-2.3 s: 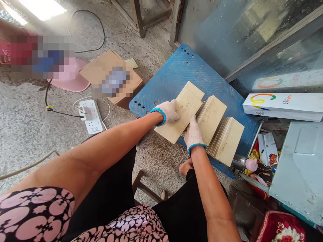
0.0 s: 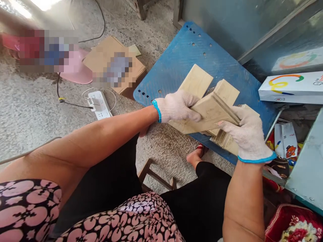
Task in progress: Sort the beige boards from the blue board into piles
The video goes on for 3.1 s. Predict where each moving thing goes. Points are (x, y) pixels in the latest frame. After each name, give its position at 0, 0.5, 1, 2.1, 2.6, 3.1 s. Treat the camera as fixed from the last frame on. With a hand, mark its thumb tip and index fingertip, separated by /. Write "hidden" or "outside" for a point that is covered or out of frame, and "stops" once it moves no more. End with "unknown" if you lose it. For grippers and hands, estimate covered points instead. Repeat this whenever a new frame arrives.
bunch of beige boards: (206, 116) (172, 127) (162, 125) stops
left hand: (199, 121)/(203, 115) (164, 124)/(171, 122) (162, 108)/(172, 106) (167, 109)/(176, 108) (171, 105)/(178, 101) (179, 100)/(180, 93)
right hand: (216, 122)/(218, 110) (183, 131)/(184, 130) (171, 128)/(173, 126) (172, 127)/(174, 126) (170, 133)/(175, 123) (190, 109)/(190, 110)

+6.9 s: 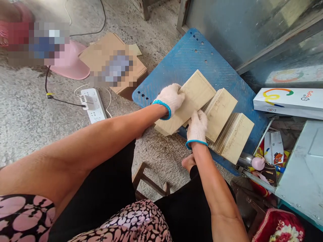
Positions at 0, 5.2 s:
left hand: (182, 97)/(181, 94) (175, 115)/(168, 114)

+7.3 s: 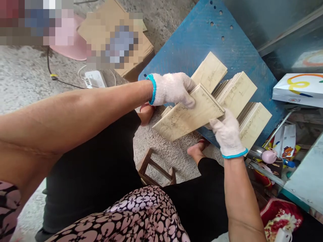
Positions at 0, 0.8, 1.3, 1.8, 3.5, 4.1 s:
bunch of beige boards: (189, 114) (171, 129) (165, 125) (166, 118) (168, 120) (168, 120)
bunch of beige boards: hidden (201, 82) (201, 82) (201, 82) (201, 82) (216, 92)
left hand: (191, 109)/(195, 103) (174, 115)/(181, 109) (169, 107)/(175, 104) (176, 101)/(180, 94) (199, 87)/(194, 90) (201, 110)/(199, 105)
right hand: (208, 118)/(211, 109) (179, 135)/(184, 134) (169, 129)/(173, 128) (174, 121)/(175, 119) unknown

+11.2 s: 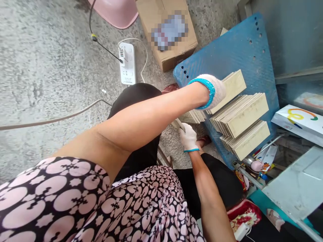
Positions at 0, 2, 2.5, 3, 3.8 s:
bunch of beige boards: (178, 125) (185, 116) stops
bunch of beige boards: (226, 90) (224, 91) (223, 91) (222, 91) (233, 103)
left hand: (208, 106)/(214, 100) (203, 99)/(203, 97) unknown

